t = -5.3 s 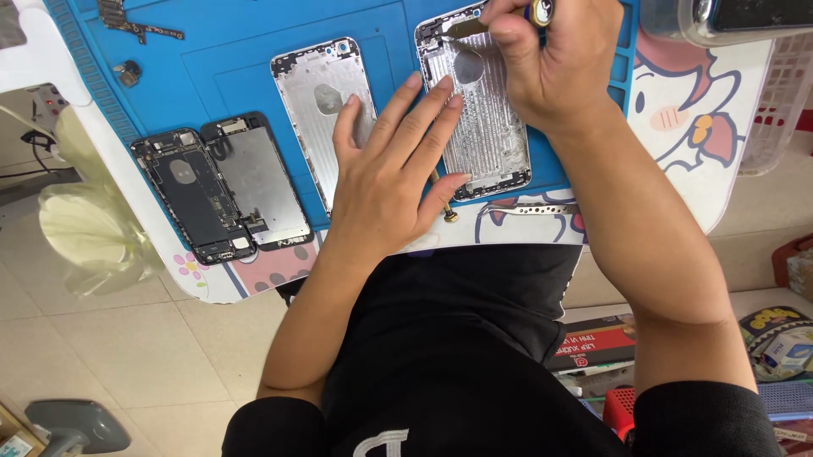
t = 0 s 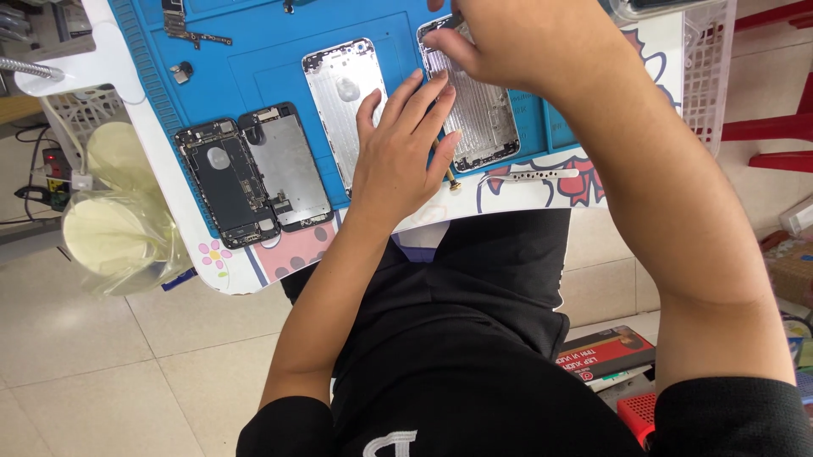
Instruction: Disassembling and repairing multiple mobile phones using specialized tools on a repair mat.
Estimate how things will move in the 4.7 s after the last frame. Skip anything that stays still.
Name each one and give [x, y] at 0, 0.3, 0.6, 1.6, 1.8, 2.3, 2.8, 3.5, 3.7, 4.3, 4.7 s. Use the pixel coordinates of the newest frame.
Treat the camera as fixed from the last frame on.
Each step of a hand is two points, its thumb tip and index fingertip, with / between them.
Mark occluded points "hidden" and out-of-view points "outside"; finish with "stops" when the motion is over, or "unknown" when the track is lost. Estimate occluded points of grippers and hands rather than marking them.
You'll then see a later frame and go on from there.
brass screwdriver with blue band: hidden [463, 20] [495, 23] [503, 28] [501, 41] [508, 41] [508, 31] [503, 34] [501, 35] [508, 22] [532, 0]
left hand: [457, 136]/[452, 92] [455, 135]/[452, 91] [450, 128]/[449, 92] [445, 112]/[439, 90] [443, 102]/[425, 81] [432, 97]/[420, 91] [403, 30]/[385, 33] [398, 30]/[387, 28] [405, 29]/[400, 22] outside outside

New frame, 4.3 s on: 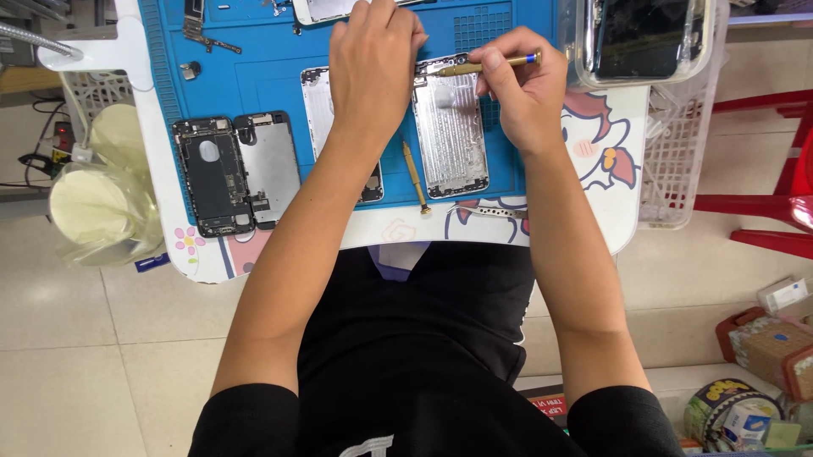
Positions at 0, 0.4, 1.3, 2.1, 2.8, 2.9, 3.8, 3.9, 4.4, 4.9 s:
brass screwdriver with blue band: [484, 66] [508, 51] [508, 39] [489, 41] [483, 42] [476, 40] [487, 59] [488, 59] [498, 58] [507, 57]
slim gold screwdriver with round cap: [414, 173] [414, 173] [414, 173] [414, 173] [414, 173] [414, 173] [414, 173] [414, 173] [414, 173] [409, 154]
left hand: [423, 35]/[411, 34] [437, 33]/[433, 26] [407, 79]/[415, 61] [438, 179]/[468, 153] [432, 180]/[469, 151] [432, 179]/[469, 149] [435, 174]/[465, 153] [433, 167]/[457, 148] [434, 197]/[420, 144] [425, 214]/[415, 147]
right hand: [489, 53]/[484, 61] [517, 37]/[507, 45] [534, 36]/[510, 37] [508, 35]/[487, 48] [502, 32]/[488, 53] [486, 41]/[474, 52] [504, 30]/[497, 53] [512, 29]/[513, 57] [502, 52]/[519, 69] [452, 92]/[449, 81]

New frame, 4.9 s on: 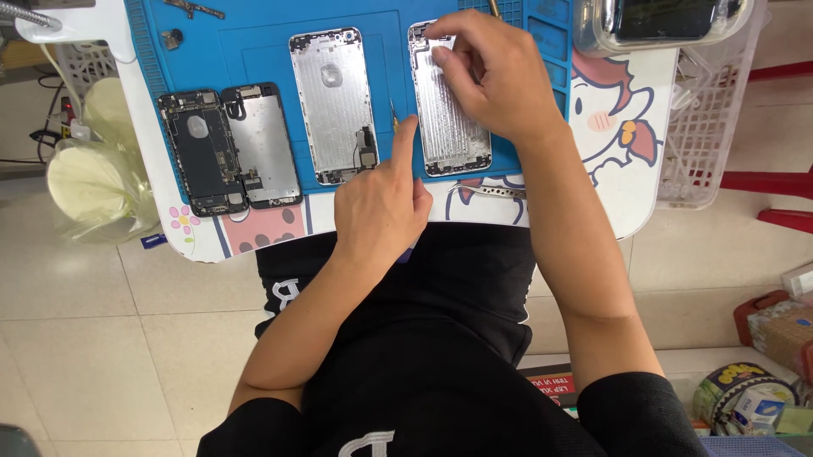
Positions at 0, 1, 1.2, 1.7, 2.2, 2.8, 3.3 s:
slim gold screwdriver with round cap: [396, 123] [474, 94] [523, 39] [497, 8] [474, 2] [461, 4] [448, 6]
left hand: [416, 189]/[403, 116] [451, 140]/[460, 98] [452, 149]/[469, 126] [453, 150]/[470, 118] [455, 146]/[472, 115] [456, 147]/[472, 117] [452, 152]/[465, 120]
right hand: [441, 52]/[438, 39] [449, 77]/[438, 37] [497, 24]/[475, 12] [469, 3]/[462, 6] outside/[449, 9] [442, 11]/[445, 13] [417, 25]/outside

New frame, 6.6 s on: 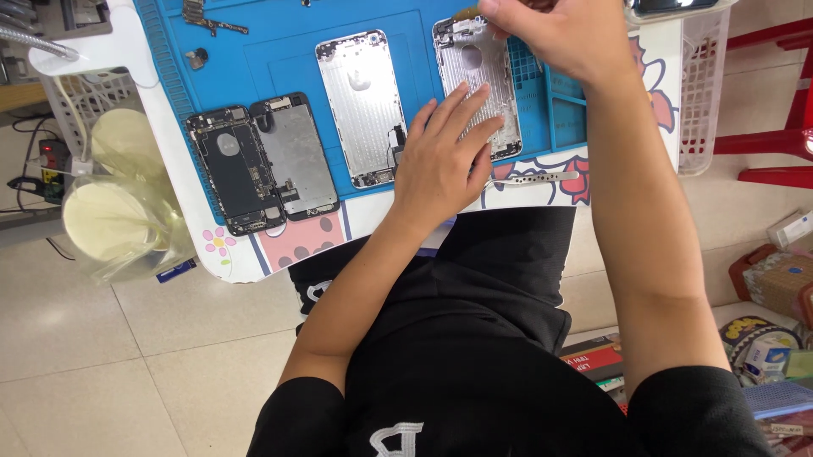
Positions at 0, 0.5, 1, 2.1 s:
right hand: [494, 8]/[500, 14] outside/[496, 5] outside/[494, 3] [504, 3]/[490, 12]

